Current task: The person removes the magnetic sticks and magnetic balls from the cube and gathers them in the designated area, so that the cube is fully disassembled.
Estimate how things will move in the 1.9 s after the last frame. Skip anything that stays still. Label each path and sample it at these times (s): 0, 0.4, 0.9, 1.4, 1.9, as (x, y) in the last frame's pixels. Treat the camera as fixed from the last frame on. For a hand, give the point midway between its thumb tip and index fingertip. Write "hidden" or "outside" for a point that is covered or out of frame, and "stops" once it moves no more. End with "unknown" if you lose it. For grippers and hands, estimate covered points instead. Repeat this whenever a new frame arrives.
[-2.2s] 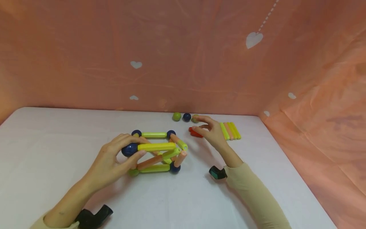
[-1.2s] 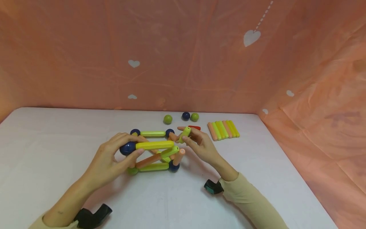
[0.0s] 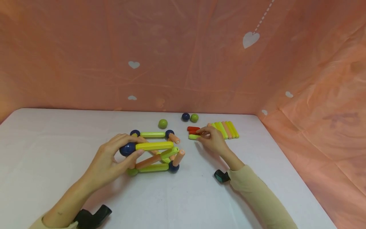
long peach magnetic stick: (174, 138) (174, 138) (174, 138) (178, 125) hidden
right hand: (194, 136) (179, 140) (168, 137) (171, 134) unknown

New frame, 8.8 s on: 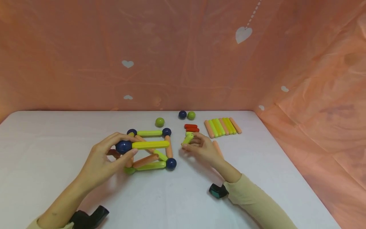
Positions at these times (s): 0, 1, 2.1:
right hand: (183, 143) (194, 138) (150, 151)

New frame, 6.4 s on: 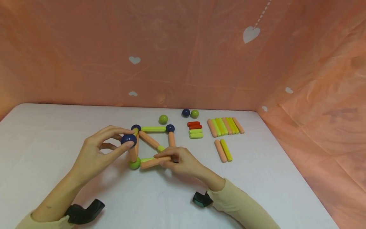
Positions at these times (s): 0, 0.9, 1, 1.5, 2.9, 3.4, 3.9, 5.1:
long peach magnetic stick: (156, 162) (209, 148) (218, 145) (234, 144) (230, 150) stops
dark blue magnetic ball: (129, 141) (129, 141) (129, 141) (129, 141) (130, 142) (138, 156) (170, 149) (178, 146)
long peach magnetic stick: (133, 155) (133, 155) (133, 155) (133, 155) (132, 155) (140, 168) (166, 161) (173, 159)
short lime green magnetic stick: (135, 132) (135, 132) (135, 132) hidden (135, 133) (131, 150) (155, 153) (163, 152)
long yellow magnetic stick: hidden hidden hidden hidden hidden (127, 145) (136, 159) (149, 158)
magnetic stick and ball cube frame: (154, 144) (154, 144) (154, 144) (154, 144) (155, 146) (151, 149) stops
left hand: (130, 140) (129, 135) (128, 134) (129, 132) (135, 133) (126, 146) (128, 164) (160, 155)
right hand: (156, 161) (209, 146) (218, 144) (236, 144) (174, 156) (172, 154) (167, 135) (168, 151)

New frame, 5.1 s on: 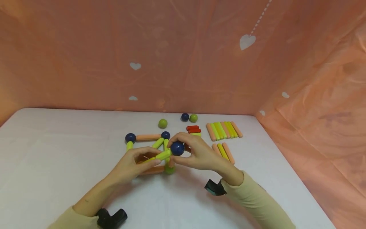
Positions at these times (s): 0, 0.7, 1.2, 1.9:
dark blue magnetic ball: (177, 148) (183, 148) (184, 140) (178, 120)
left hand: (160, 158) (158, 158) (157, 158) (154, 163)
right hand: (168, 154) (172, 151) (175, 140) (174, 119)

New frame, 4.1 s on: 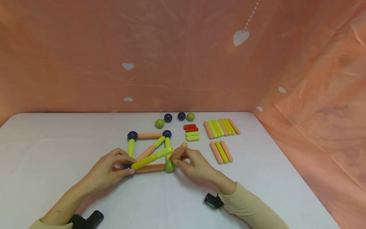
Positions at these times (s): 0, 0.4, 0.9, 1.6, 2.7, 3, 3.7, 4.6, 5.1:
long peach magnetic stick: (178, 152) (196, 148) (227, 143) (229, 152) stops
short lime green magnetic stick: (164, 153) (164, 153) (164, 153) (164, 153) (164, 152) (166, 153) (192, 145) (190, 144) (189, 144)
right hand: (171, 163) (190, 156) (224, 149) (229, 153) (161, 150) (164, 151) (190, 144) (168, 146) (146, 160)

